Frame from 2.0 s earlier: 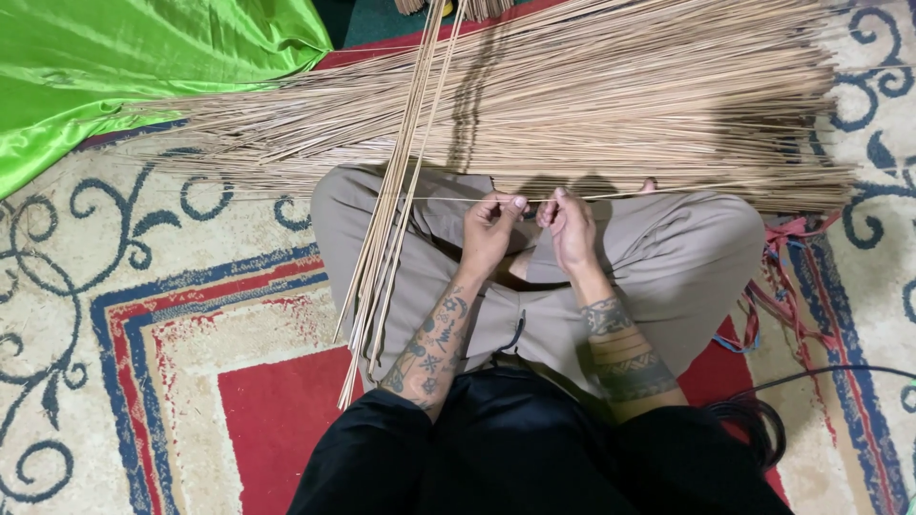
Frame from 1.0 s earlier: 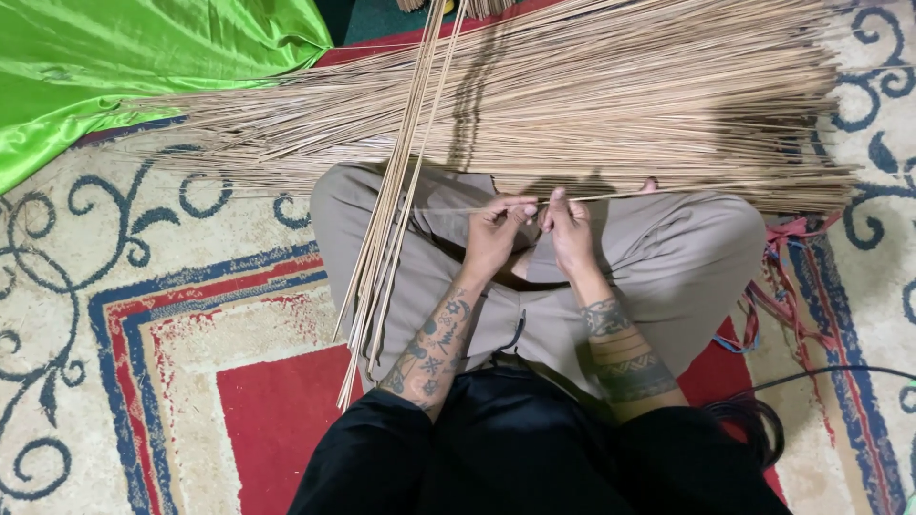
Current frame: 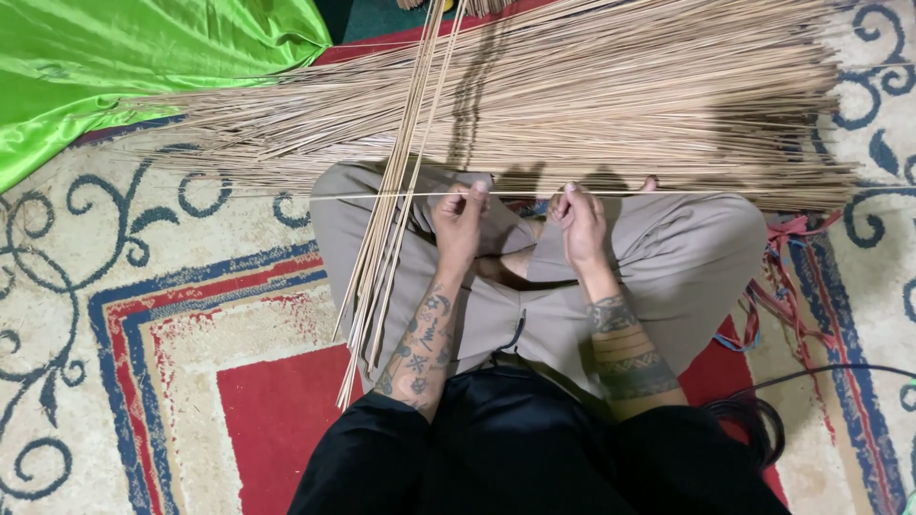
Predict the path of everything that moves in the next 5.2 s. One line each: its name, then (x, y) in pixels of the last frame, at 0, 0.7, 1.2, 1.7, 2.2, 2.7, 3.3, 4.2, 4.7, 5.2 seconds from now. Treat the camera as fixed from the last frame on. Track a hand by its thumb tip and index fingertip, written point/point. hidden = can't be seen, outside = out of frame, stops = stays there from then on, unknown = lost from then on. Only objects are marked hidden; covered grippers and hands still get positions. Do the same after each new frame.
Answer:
thin tan reed stick: (515, 193) (515, 206) (515, 198) (514, 202) (477, 203) (319, 135) (669, 47) (516, 76) (416, 123) hidden
left hand: (486, 185)/(489, 203) (514, 199)/(517, 210) (486, 189)/(491, 208) (491, 191)/(495, 208) (504, 195)/(499, 198) (393, 135)/(403, 147) (539, 174)/(539, 165) (463, 270)/(462, 250) (410, 247)/(403, 235) (479, 226)/(464, 215)
right hand: (571, 183)/(557, 214) (561, 189)/(550, 224) (565, 191)/(555, 219) (560, 189)/(554, 220) (555, 188)/(549, 227) (630, 161)/(661, 131) (648, 92)/(648, 64) (522, 77)/(511, 70) (470, 161)/(469, 157) (532, 171)/(526, 174)

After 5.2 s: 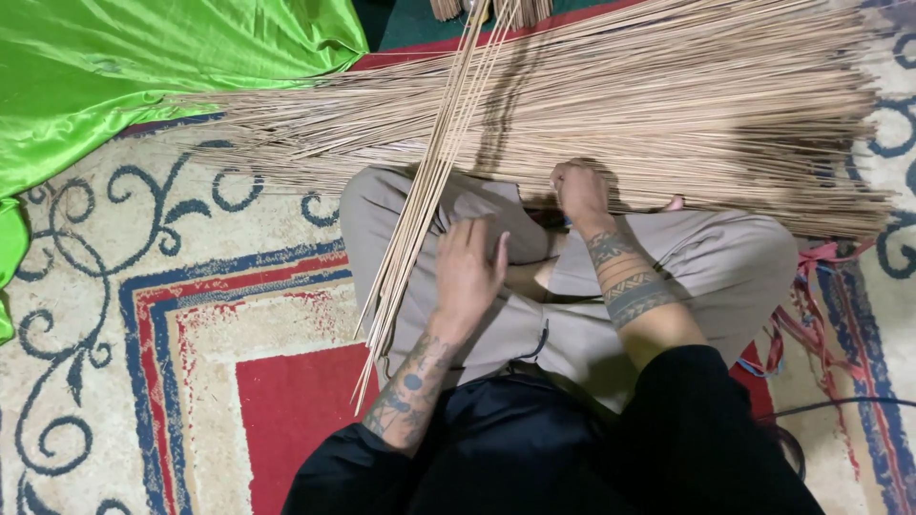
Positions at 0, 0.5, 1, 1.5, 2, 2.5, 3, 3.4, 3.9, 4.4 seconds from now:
thin tan reed stick: hidden (554, 162) (570, 174) (577, 176) (579, 177) (600, 182) (641, 212) (637, 218) stops
left hand: (506, 234)/(491, 222) (477, 152)/(484, 157) (531, 177)/(535, 180) (494, 162)/(507, 164) (515, 173)/(523, 171) (530, 188)/(532, 200) (533, 218)/(535, 224) (543, 235)/(511, 206) (543, 236)/(540, 223) (529, 237)/(541, 245)
right hand: (559, 180)/(552, 183) (610, 172)/(602, 164) (620, 162)/(600, 170) (675, 160)/(657, 174) (641, 162)/(627, 169) (576, 179)/(567, 192) (591, 216)/(580, 224) (605, 216)/(596, 223) (599, 216)/(593, 231) (599, 214)/(595, 233)

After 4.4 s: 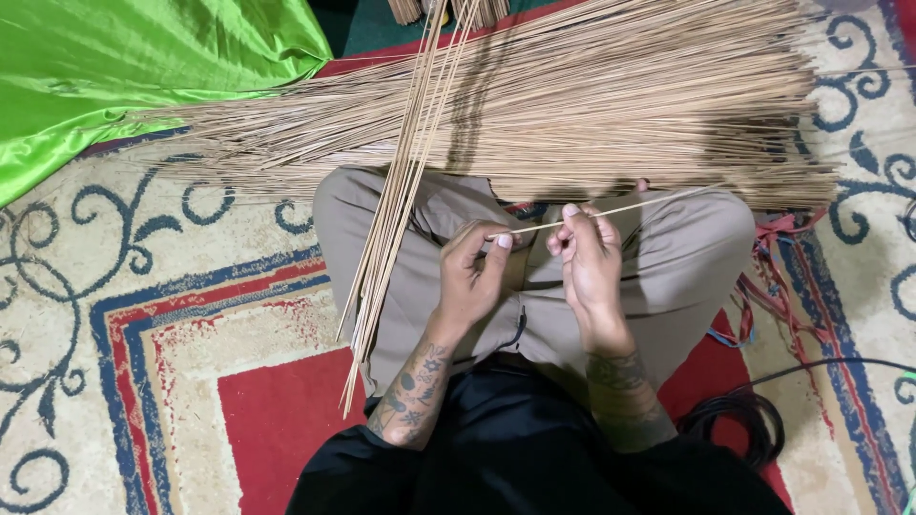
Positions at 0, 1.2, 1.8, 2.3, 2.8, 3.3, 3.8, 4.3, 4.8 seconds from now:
thin tan reed stick: (604, 213) (608, 214) (608, 220) (606, 218) (606, 220) (592, 213) (550, 221) (508, 210) (520, 230)
left hand: (505, 233)/(517, 241) (500, 224)/(511, 232) (489, 219)/(500, 239) (515, 248)/(496, 213) (494, 220)/(503, 235) (480, 217)/(486, 233) (457, 223)/(466, 239) (418, 209)/(439, 205) (517, 232)/(532, 227)
right hand: (572, 207)/(569, 227) (556, 214)/(546, 224) (551, 215)/(539, 230) (553, 213)/(540, 226) (547, 217)/(534, 231) (555, 218)/(544, 213) (595, 195)/(572, 198) (613, 199)/(605, 202) (546, 223)/(539, 236)

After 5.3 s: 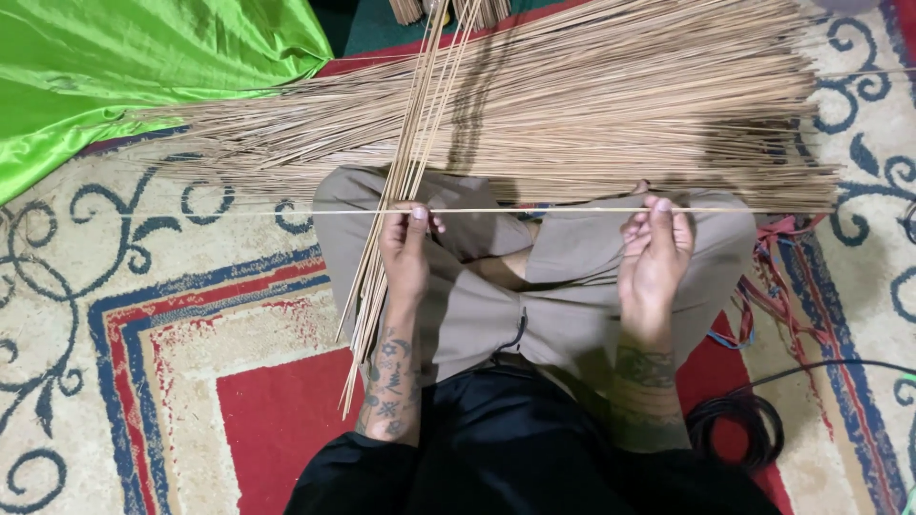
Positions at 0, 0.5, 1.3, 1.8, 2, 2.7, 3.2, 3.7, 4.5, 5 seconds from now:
thin tan reed stick: (494, 210) (478, 223) (479, 223) (436, 227) (422, 231) (380, 219) (386, 234) (379, 228) (539, 89) (596, 87)
left hand: (420, 209)/(431, 209) (493, 220)/(508, 221) (483, 221)/(502, 216) (493, 224)/(504, 221) (495, 227)/(501, 223) (446, 213)/(465, 217) (497, 225)/(507, 224) (492, 223)/(510, 229) (530, 175)/(528, 195) (554, 211)/(544, 236)
right hand: (662, 201)/(655, 203) (550, 224)/(537, 222) (568, 223)/(554, 221) (563, 222)/(553, 215) (561, 222)/(552, 214) (555, 227)/(550, 211) (558, 223)/(545, 217) (544, 225)/(538, 215) (525, 235)/(518, 231) outside

